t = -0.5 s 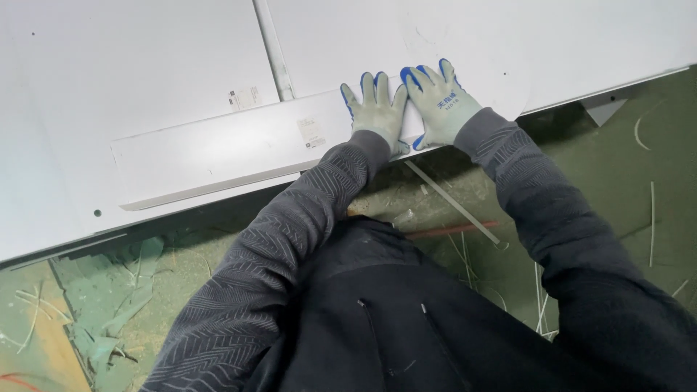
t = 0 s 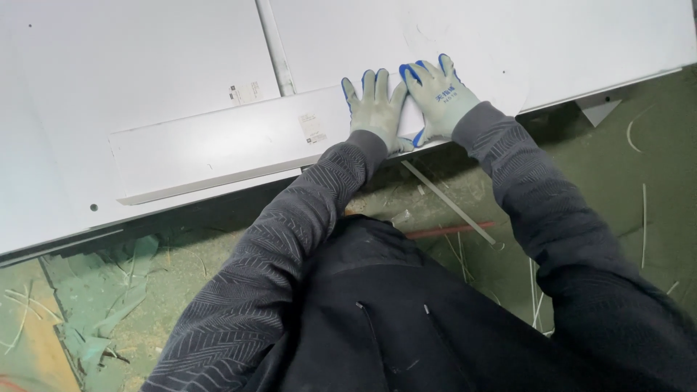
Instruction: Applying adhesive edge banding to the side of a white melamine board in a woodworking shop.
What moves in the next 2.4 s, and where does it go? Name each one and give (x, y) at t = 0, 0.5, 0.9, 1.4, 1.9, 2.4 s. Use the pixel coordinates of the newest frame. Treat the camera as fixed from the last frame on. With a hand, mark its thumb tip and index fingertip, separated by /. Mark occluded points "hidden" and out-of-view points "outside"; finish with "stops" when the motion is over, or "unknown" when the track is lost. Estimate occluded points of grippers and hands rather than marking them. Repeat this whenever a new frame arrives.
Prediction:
long narrow white melamine board: (310, 133) (300, 128) (269, 135) (266, 137) (284, 129) (292, 122)
left hand: (412, 147)/(403, 81) (332, 171)/(326, 97) (205, 192)/(183, 131) (177, 197)/(158, 135) (151, 179)/(123, 154) (301, 202)/(297, 200)
right hand: (411, 146)/(407, 68) (409, 152)/(404, 70) (303, 172)/(272, 98) (300, 169)/(275, 97) (348, 135)/(336, 77) (359, 136)/(368, 82)

